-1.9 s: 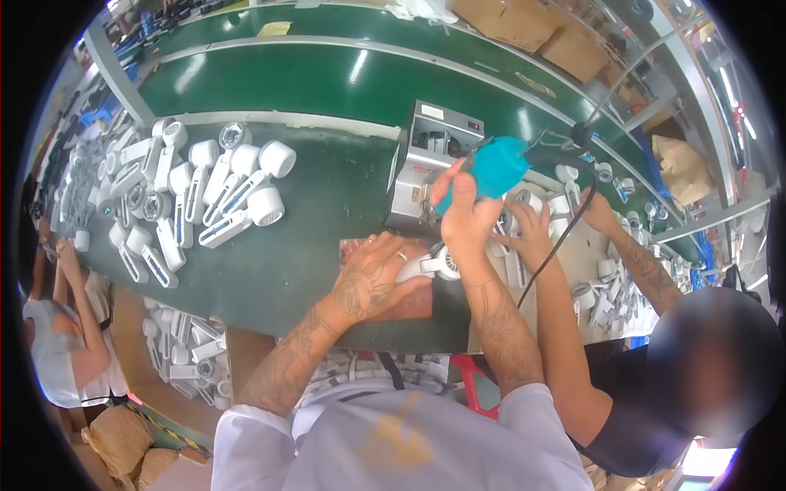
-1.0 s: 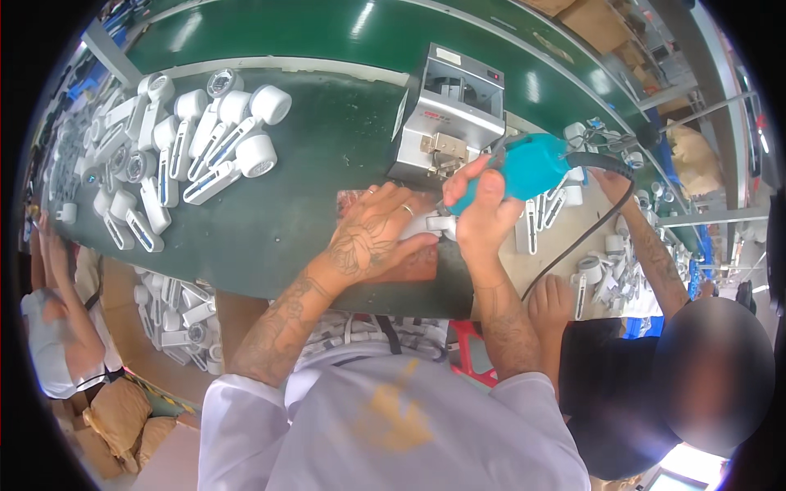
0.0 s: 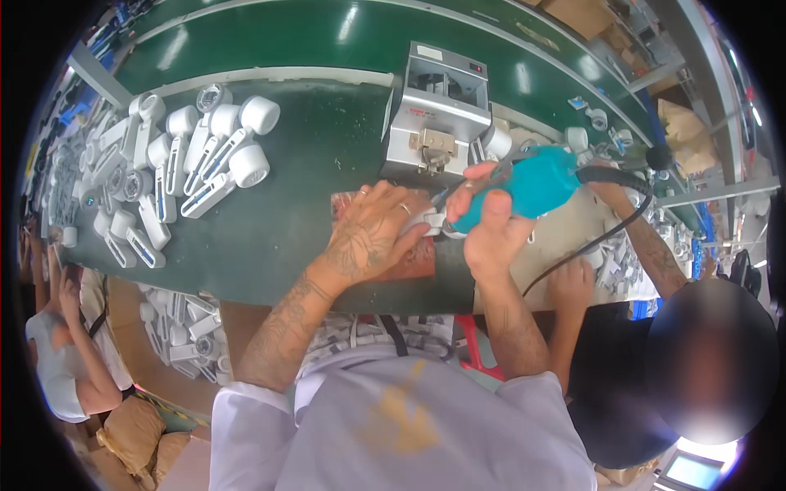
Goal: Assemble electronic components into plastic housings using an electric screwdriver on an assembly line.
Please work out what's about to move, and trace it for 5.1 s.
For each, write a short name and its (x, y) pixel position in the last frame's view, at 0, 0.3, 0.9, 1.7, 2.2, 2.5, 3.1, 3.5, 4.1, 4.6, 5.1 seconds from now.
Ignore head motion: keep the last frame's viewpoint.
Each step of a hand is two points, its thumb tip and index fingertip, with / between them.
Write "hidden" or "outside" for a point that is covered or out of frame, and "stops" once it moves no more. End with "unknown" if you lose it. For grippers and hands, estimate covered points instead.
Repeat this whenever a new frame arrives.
teal electric screwdriver: (526, 188) (516, 194) (526, 229) (547, 298) (553, 307) (566, 318) (558, 289) (573, 219) (500, 126) (516, 175) (505, 167)
white handheld fan: (434, 222) (430, 226) (214, 194) (76, 184) hidden hidden hidden hidden hidden hidden hidden
white handheld fan: hidden hidden hidden hidden (523, 201) (494, 212) (435, 235) (441, 236) (429, 233) stops
left hand: (422, 232)/(424, 204) (417, 238)/(423, 210) (406, 260)/(427, 238) (84, 190)/(78, 188) (517, 222)/(511, 199) (515, 218)/(510, 205) (428, 254)/(429, 232) (433, 247)/(431, 224) (429, 246)/(424, 218) (428, 245)/(429, 212) (428, 244)/(425, 212)
right hand: (504, 195)/(474, 171) (491, 201)/(466, 188) (498, 236)/(485, 223) (543, 315)/(511, 274) (539, 323)/(516, 279) (557, 323)/(537, 290) (555, 302)/(522, 259) (583, 230)/(518, 192) (475, 120)/(454, 124) (498, 174)/(468, 163) (486, 167)/(465, 164)

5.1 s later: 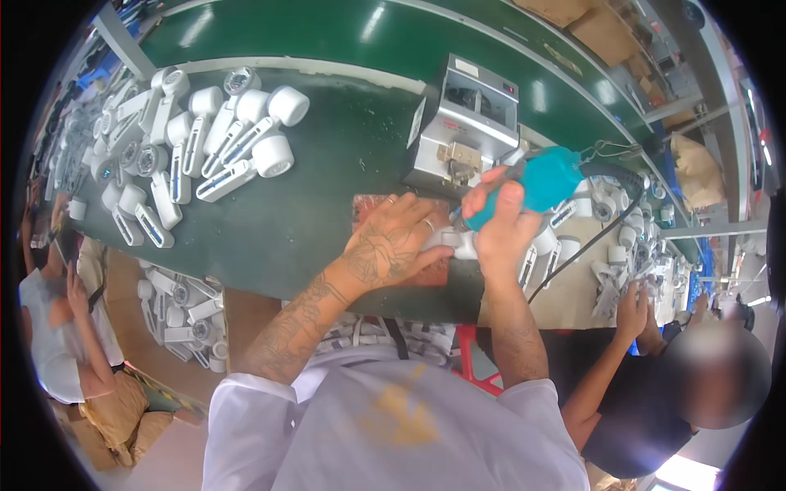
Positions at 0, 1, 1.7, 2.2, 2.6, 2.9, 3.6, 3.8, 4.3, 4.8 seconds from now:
teal electric screwdriver: (531, 185) (547, 224) (572, 279) (560, 323) (583, 360) (573, 350) (550, 140) (538, 139) (544, 183) (533, 190)
white handheld fan: (447, 242) (449, 239) (456, 270) hidden hidden hidden hidden hidden hidden hidden
white handheld fan: hidden hidden hidden (529, 253) (529, 253) (521, 251) (451, 245) (450, 235) stops
left hand: (444, 249)/(444, 218) (436, 246)/(442, 221) (420, 277)/(429, 252) (132, 124)/(119, 113) (532, 275)/(518, 248) (511, 263)/(502, 242) (441, 251)/(444, 224) (444, 248)/(444, 216) stops
right hand: (514, 183)/(491, 177) (529, 228)/(499, 203) (585, 287)/(540, 246) (557, 342)/(522, 299) (577, 382)/(550, 334) (563, 367)/(543, 323) (533, 128)/(505, 122) (512, 129)/(492, 127) (536, 183)/(500, 166) (513, 190)/(487, 186)

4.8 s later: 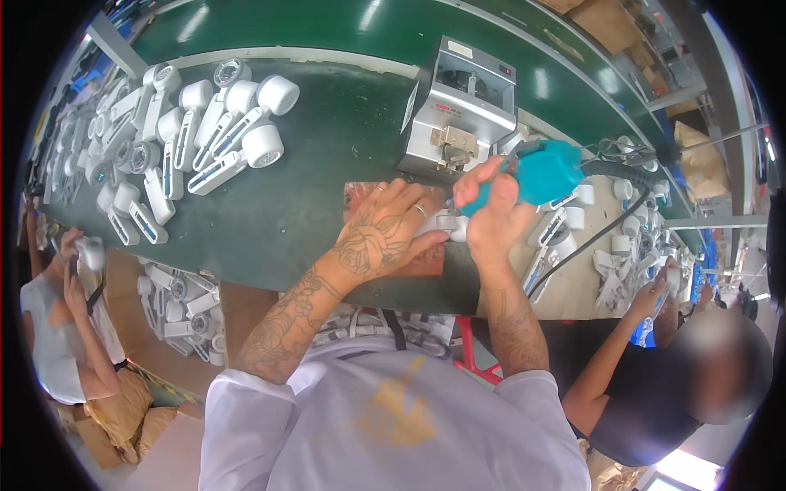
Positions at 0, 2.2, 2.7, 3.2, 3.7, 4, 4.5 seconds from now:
teal electric screwdriver: (531, 177) (542, 303) (547, 334) (544, 326) (584, 236) (541, 119) (550, 174)
white handheld fan: (510, 172) (510, 172) (522, 184) (534, 195) (447, 225) stops
left hand: (440, 237)/(436, 200) (121, 167)/(101, 159) (525, 181)/(511, 162) (523, 196)/(536, 178) (429, 228)/(438, 204) (435, 237)/(443, 205) (435, 235)/(441, 197)
right hand: (509, 177)/(482, 173) (535, 326)/(501, 281) (525, 359)/(505, 309) (519, 345)/(505, 302) (585, 245)/(529, 193) (519, 113)/(494, 106) (525, 162)/(502, 153)

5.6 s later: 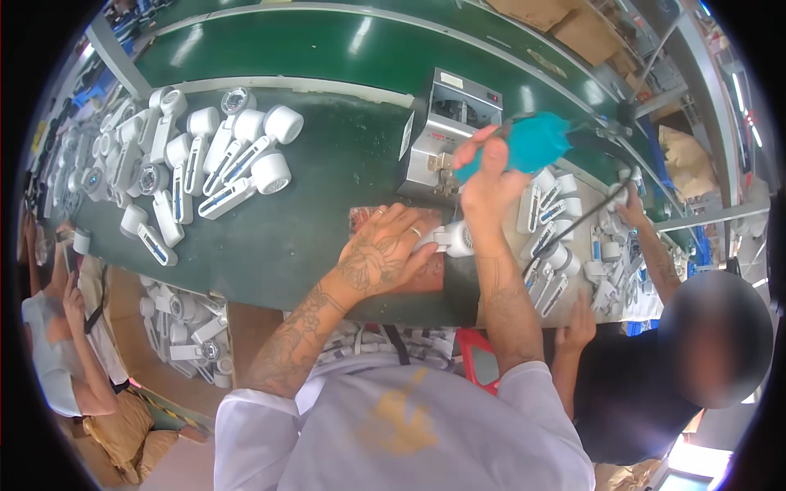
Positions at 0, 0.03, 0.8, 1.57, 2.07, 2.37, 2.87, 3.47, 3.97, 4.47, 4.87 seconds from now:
teal electric screwdriver: (521, 146) (515, 145) (522, 215) (557, 302) (541, 308) (532, 317) (534, 309) (567, 257) (515, 138) (522, 177) (512, 180)
white handheld fan: (440, 238) (441, 239) (440, 237) (297, 183) hidden hidden hidden hidden hidden hidden hidden
white handheld fan: (536, 167) (536, 167) (536, 167) (536, 167) (536, 167) (514, 158) (502, 167) (466, 259) (441, 237) stops
left hand: (431, 246)/(437, 216) (431, 247)/(438, 218) (428, 248)/(434, 219) (284, 213)/(271, 196) (501, 187)/(492, 162) (479, 170)/(477, 157) (487, 176)/(482, 171) (435, 257)/(436, 235) (431, 239)/(431, 210) (430, 247)/(433, 212) (433, 245)/(433, 215)
right hand: (509, 141)/(485, 133) (505, 141)/(483, 136) (505, 213)/(479, 202) (533, 314)/(503, 268) (526, 323)/(493, 289) (521, 340)/(495, 297) (525, 331)/(500, 294) (560, 261)/(517, 222) (493, 129)/(475, 130) (500, 172)/(481, 165) (489, 176)/(470, 180)

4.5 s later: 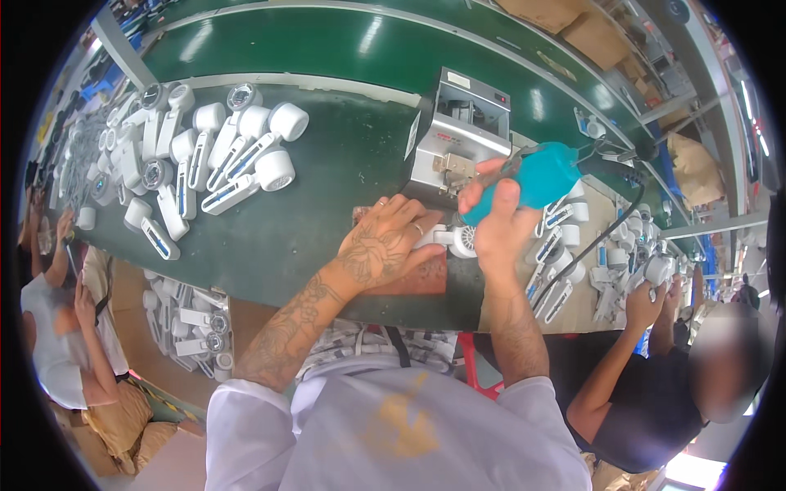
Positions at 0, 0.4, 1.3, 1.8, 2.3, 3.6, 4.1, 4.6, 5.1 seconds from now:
teal electric screwdriver: (528, 182) (519, 185) (546, 179) (513, 210) (549, 166) (546, 219) (535, 221) (573, 259) (525, 296)
white handheld fan: (443, 238) (440, 238) (444, 237) (437, 235) (442, 232) (442, 240) (442, 239) (443, 281) hidden
left hand: (435, 250)/(439, 215) (437, 248)/(438, 217) (430, 240)/(436, 216) (431, 243)/(436, 218) (430, 241)/(435, 215) (415, 243)/(428, 229) (420, 244)/(436, 223) (407, 276)/(418, 256) (304, 165)/(292, 138)
right hand: (507, 176)/(487, 168) (495, 180)/(476, 183) (519, 168)/(489, 164) (487, 214)/(472, 206) (543, 165)/(504, 144) (530, 221)/(501, 193) (517, 221)/(489, 211) (581, 258)/(538, 233) (505, 308)/(498, 285)

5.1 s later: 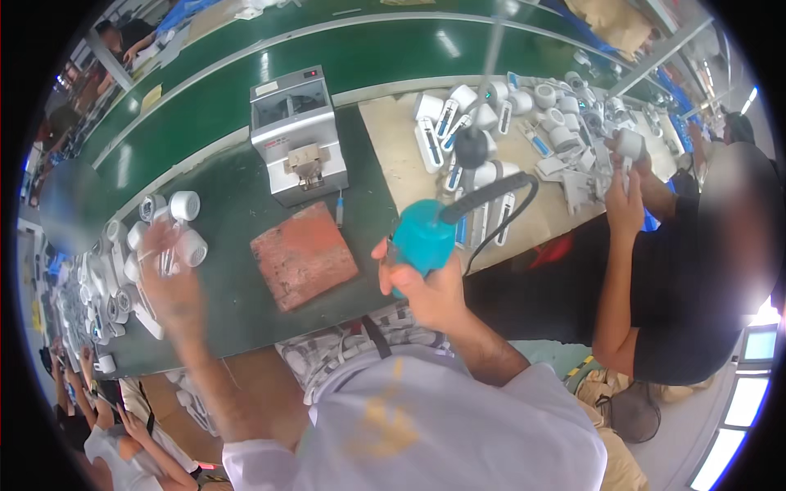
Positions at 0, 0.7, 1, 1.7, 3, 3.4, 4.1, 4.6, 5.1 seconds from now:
teal electric screwdriver: (421, 242) (466, 283) (456, 280) (467, 210) (402, 136) stops
white handheld fan: (465, 211) (465, 211) (473, 194) (355, 243) (348, 276) (354, 276) (355, 285) (343, 297) (311, 304)
left hand: (188, 238)/(174, 223) (496, 222)/(460, 185) (488, 213)/(470, 182) (355, 253)/(343, 237) (334, 291)/(357, 275) (330, 292)/(360, 274) (356, 294)/(361, 281) (356, 305)/(353, 281) (310, 312)/(314, 281)
right hand: (394, 267)/(388, 245) (464, 315)/(459, 277) (456, 317)/(453, 276) (439, 244)/(441, 216) (369, 303)/(370, 261) (372, 309)/(363, 268) (374, 315)/(362, 274) (368, 320)/(358, 288) (352, 348)/(365, 328)

